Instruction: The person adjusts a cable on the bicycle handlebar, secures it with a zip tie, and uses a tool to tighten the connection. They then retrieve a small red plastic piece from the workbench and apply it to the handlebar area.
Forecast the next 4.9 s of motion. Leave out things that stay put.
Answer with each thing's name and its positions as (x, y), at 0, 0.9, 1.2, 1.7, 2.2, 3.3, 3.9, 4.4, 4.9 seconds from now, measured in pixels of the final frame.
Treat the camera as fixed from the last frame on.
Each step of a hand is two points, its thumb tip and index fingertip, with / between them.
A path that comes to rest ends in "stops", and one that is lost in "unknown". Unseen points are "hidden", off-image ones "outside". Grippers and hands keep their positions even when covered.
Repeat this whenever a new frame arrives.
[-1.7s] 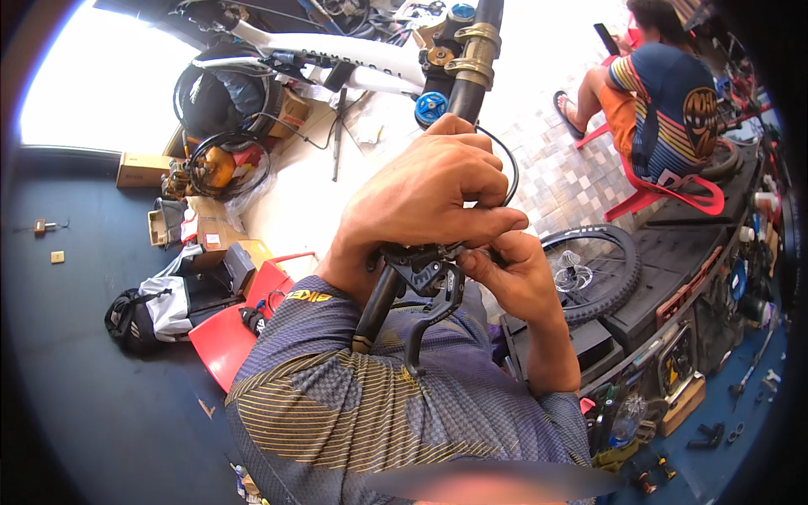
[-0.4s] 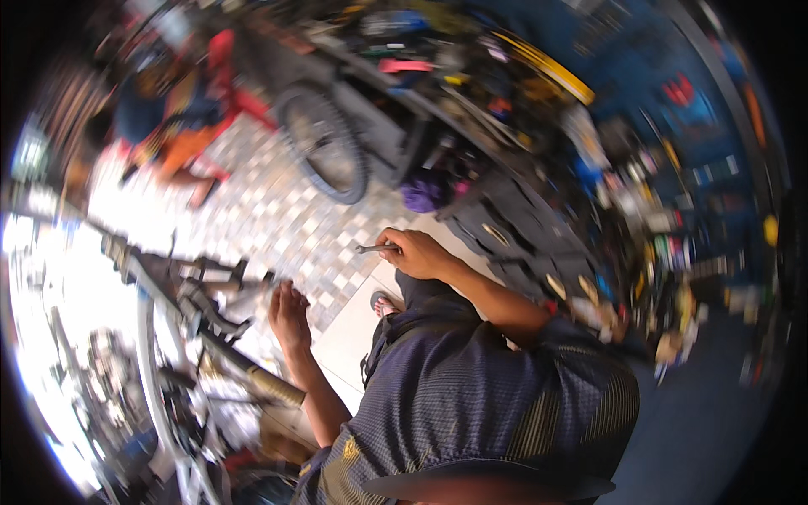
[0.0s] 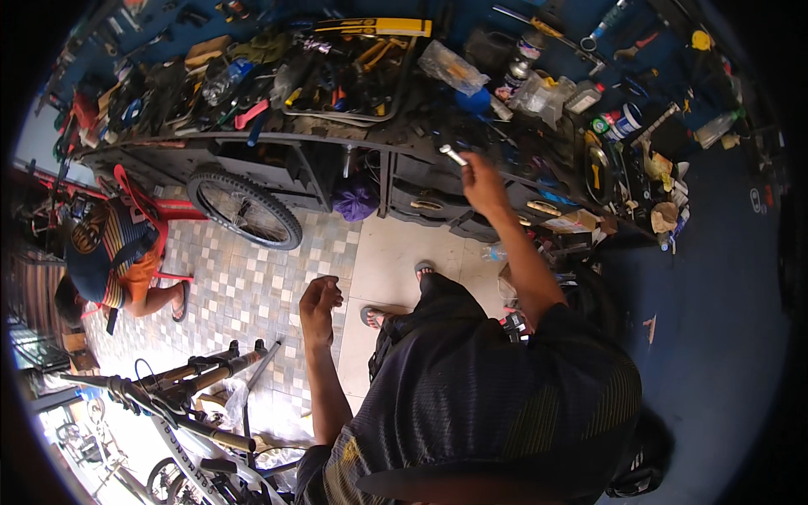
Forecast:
blue-handled hex key: hidden (496, 67) (249, 39) (167, 502) (183, 468) (193, 452) (193, 445) (216, 440) (214, 440)
bicycle handlebar and fork assembly: (136, 394) (136, 394) (120, 398) (127, 437) (124, 432) (127, 430) stops
left hand: (330, 282)/(334, 280) (307, 314)/(312, 306) (246, 372)/(248, 352) (232, 438)/(219, 356) (211, 426)/(196, 352) (202, 395)/(169, 347) (198, 396)/(167, 352) (204, 383)/(172, 354) (194, 373)/(195, 347)
right hand: (464, 170)/(461, 159) (489, 72)/(490, 51) (265, 47)/(244, 33) outside/(157, 495) (194, 483)/(182, 462) (206, 467)/(191, 445) (206, 457)/(190, 440) (214, 450)/(204, 438) (221, 440)/(205, 445)

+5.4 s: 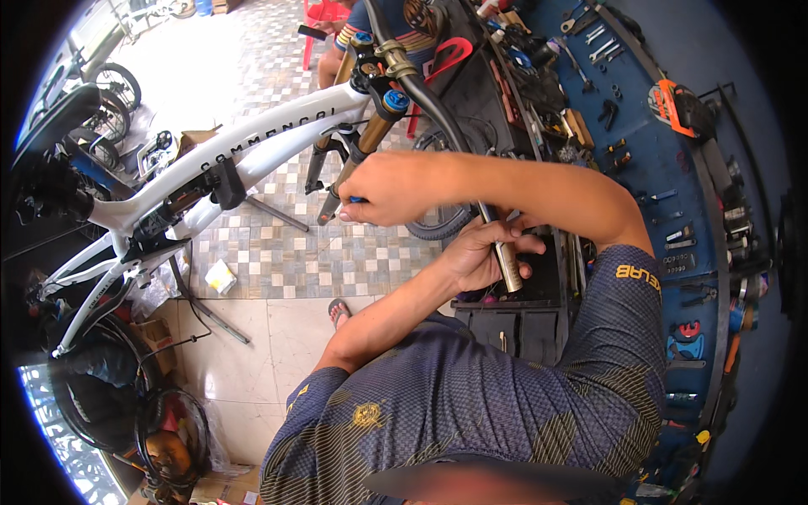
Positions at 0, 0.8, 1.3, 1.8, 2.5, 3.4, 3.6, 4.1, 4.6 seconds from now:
blue-handled hex key: (357, 199) (472, 155) (456, 153) (565, 111) (397, 151) (365, 144) (411, 127) (472, 183) (466, 186)
bicycle handlebar and fork assembly: (395, 59) (401, 60) (400, 59) (400, 61) (342, 75) (342, 77) (347, 74) (355, 70) (360, 70)
black brake hose: hidden hidden hidden (532, 143) (388, 181) (381, 172) (396, 143) (430, 142) (429, 137)
left hand: (514, 232)/(531, 204) (507, 209)/(512, 210) (494, 205)/(506, 203) (465, 218)/(477, 216) (453, 247)/(416, 232) (476, 231)/(413, 219) (477, 228)/(411, 212) (486, 220)/(416, 205) (472, 243)/(435, 209)
right hand: (347, 217)/(367, 209) (439, 136)/(444, 148) (433, 137)/(407, 144) (544, 57)/(516, 44) (375, 131)/(369, 141) (338, 131)/(336, 140) (388, 114)/(393, 127) (449, 171)/(431, 169) (444, 179)/(431, 178)

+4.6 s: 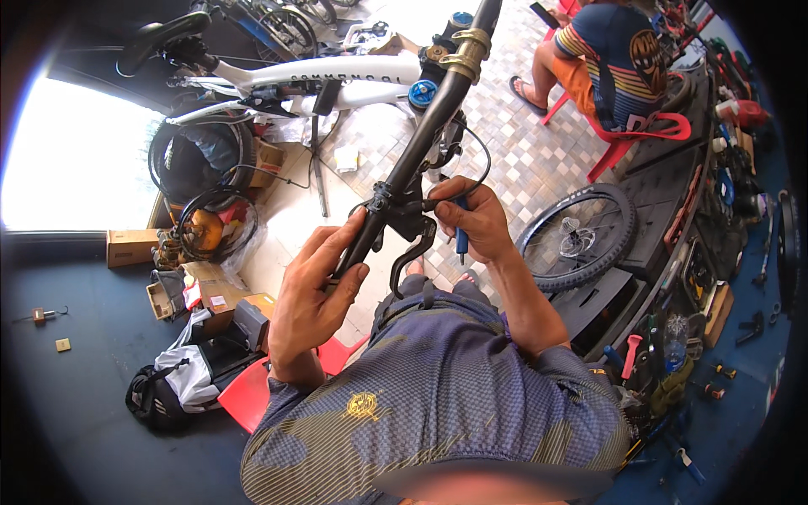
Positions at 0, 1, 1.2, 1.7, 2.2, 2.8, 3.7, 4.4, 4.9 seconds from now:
blue-handled hex key: (462, 235) hidden hidden hidden (536, 443) hidden hidden hidden hidden
black brake hose: (487, 162) (500, 139) (502, 137) (510, 148) hidden hidden hidden hidden hidden
thin metal pick: hidden hidden hidden hidden hidden hidden hidden outside (254, 267)
left hand: (362, 272)/(358, 217) (423, 109)/(432, 115) (427, 100)/(436, 109) (430, 116)/(443, 120) (408, 249)/(408, 247) (394, 314)/(393, 306) (412, 376)/(410, 366) (394, 359)/(397, 348) (222, 260)/(234, 242)
right hand: (436, 207)/(433, 198) (540, 205)/(529, 207) (528, 217)/(523, 211) (517, 258)/(524, 252) (529, 444)/(546, 442) (497, 463)/(511, 463) (487, 495)/(493, 495) outside (276, 291)/(276, 286)

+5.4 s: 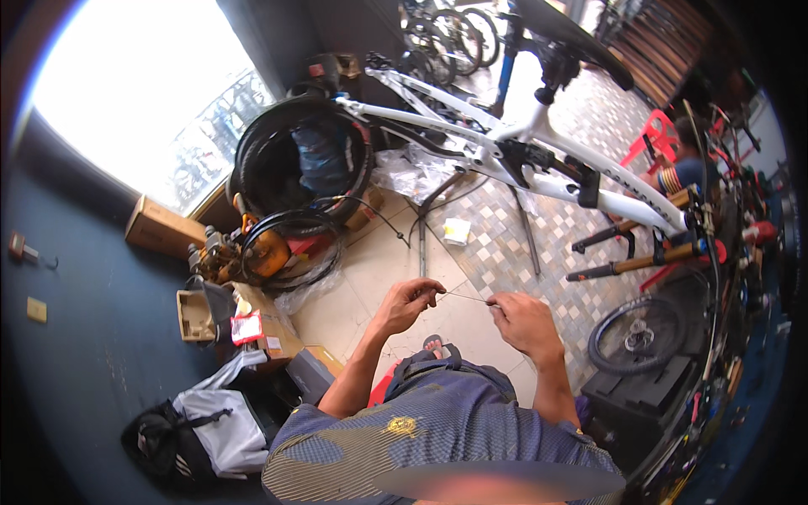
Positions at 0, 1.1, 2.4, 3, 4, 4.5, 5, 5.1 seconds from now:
left hand: (432, 295)/(441, 291) (602, 428)/(605, 425) (690, 430)/(696, 420) (686, 432)/(686, 423) outside outside outside outside
right hand: (494, 310)/(494, 303) outside outside outside outside outside outside outside

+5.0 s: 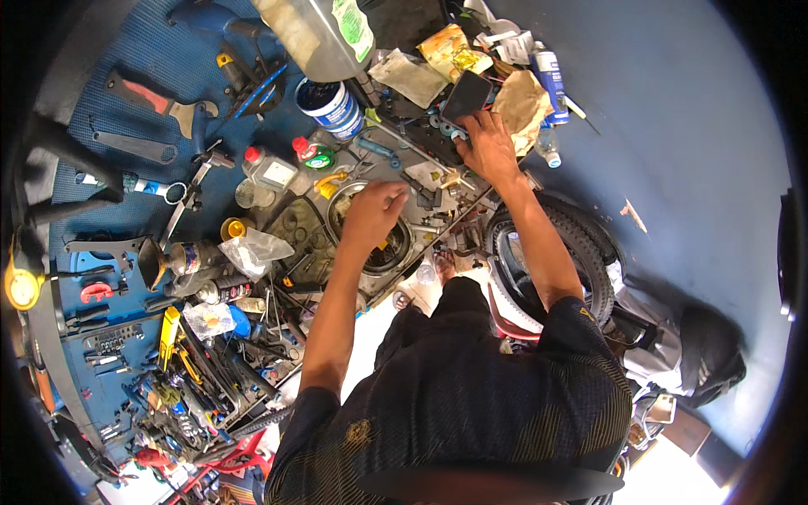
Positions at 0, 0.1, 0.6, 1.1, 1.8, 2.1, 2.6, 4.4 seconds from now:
small red plastic piece: hidden hidden hidden hidden hidden hidden (426, 156) (277, 426)
left hand: (406, 201)/(404, 190) (421, 186)/(417, 173) (425, 168)/(410, 156) (433, 171)/(414, 146) (438, 183)/(428, 157) (439, 188)/(429, 158) (432, 184)/(419, 161) (287, 439)/(296, 424)
right hand: (462, 139)/(463, 120) (457, 138)/(457, 122) (464, 150)/(463, 135) (471, 154)/(473, 136) (474, 148)/(474, 126) (474, 148)/(474, 126) (472, 149)/(472, 126) (277, 422)/(271, 421)

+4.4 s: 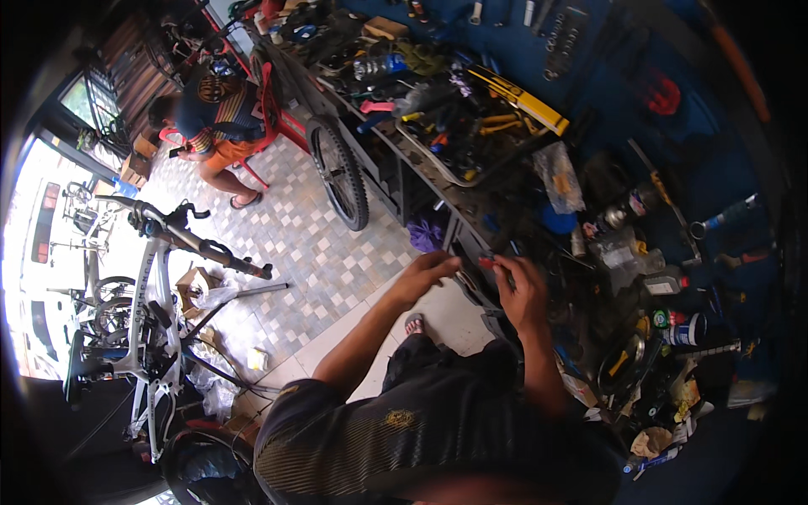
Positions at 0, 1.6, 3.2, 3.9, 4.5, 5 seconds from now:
small red plastic piece: (486, 263) (426, 54) hidden hidden (403, 58) (400, 57)
olive green rag: (424, 59) (393, 20) (392, 28) (388, 25) (369, 29) (363, 29)
left hand: (448, 262)/(452, 267) (389, 47)/(395, 52) (401, 51)/(403, 63) (400, 54)/(405, 55) (361, 52)/(375, 57) (357, 49)/(376, 58)
right hand: (495, 267)/(498, 259) (431, 58)/(435, 57) (408, 61)/(412, 62) (402, 59)/(409, 60) stops

